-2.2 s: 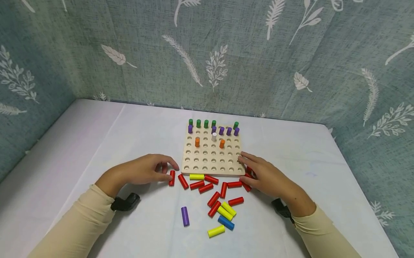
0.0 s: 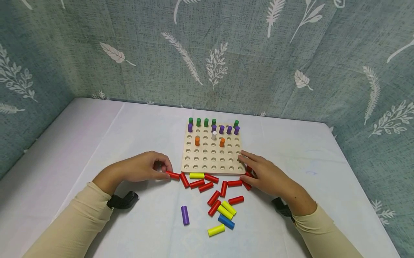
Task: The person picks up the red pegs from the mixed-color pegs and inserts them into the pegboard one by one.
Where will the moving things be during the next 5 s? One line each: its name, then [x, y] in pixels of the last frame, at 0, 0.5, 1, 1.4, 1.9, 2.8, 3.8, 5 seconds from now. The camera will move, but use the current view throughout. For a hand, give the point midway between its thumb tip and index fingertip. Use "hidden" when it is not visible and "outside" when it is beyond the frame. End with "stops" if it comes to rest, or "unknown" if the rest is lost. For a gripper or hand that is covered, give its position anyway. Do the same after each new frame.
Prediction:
red peg: [173, 175] [173, 174] [173, 173] [173, 171] [174, 161] [182, 155] stops
left hand: [166, 176] [166, 175] [165, 175] [166, 172] [167, 164] [174, 156] [179, 159] [180, 159]

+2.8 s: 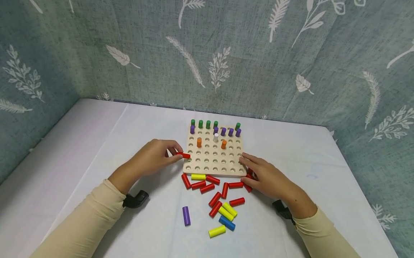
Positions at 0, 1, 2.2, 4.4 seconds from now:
left hand: [177, 157] [181, 160] [182, 160] [186, 158]

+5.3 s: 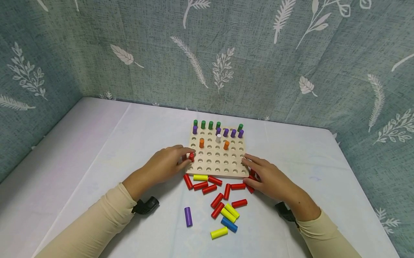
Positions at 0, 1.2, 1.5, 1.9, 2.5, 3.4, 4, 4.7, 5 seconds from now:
red peg: [188, 182] [188, 182] [188, 182] [188, 182] [189, 182] [188, 182] [187, 182] [189, 177] [188, 173]
left hand: [188, 158] [184, 169] [184, 173] [184, 178] [183, 179] [181, 181] [181, 182] [181, 178] [180, 174]

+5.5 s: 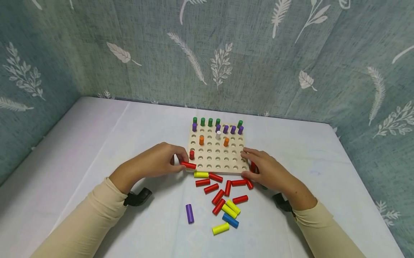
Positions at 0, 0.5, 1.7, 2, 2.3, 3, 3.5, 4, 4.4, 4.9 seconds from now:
left hand: [180, 167] [180, 165] [186, 164] [186, 163] [186, 164] [187, 166] [186, 166] [191, 165] [195, 172] [197, 182]

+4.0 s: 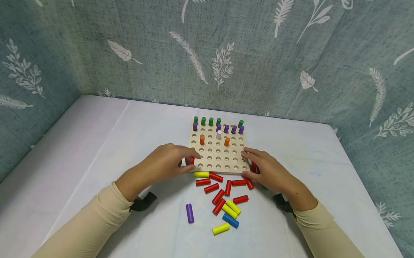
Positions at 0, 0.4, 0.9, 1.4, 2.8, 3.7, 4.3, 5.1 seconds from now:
red peg: [203, 182] [203, 182] [203, 182] [203, 182] [202, 183] [201, 170] [199, 154] [199, 154]
left hand: [192, 165] [195, 172] [198, 181] [199, 185] [199, 186] [197, 171] [197, 156] [196, 154]

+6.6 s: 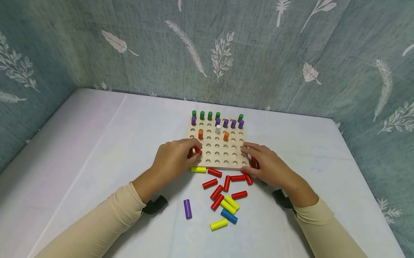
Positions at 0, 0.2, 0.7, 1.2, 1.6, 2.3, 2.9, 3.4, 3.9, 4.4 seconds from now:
left hand: [195, 153] [195, 152] [195, 151] [195, 152] [195, 152] [195, 151] [195, 150] [199, 152] [201, 159] [200, 164]

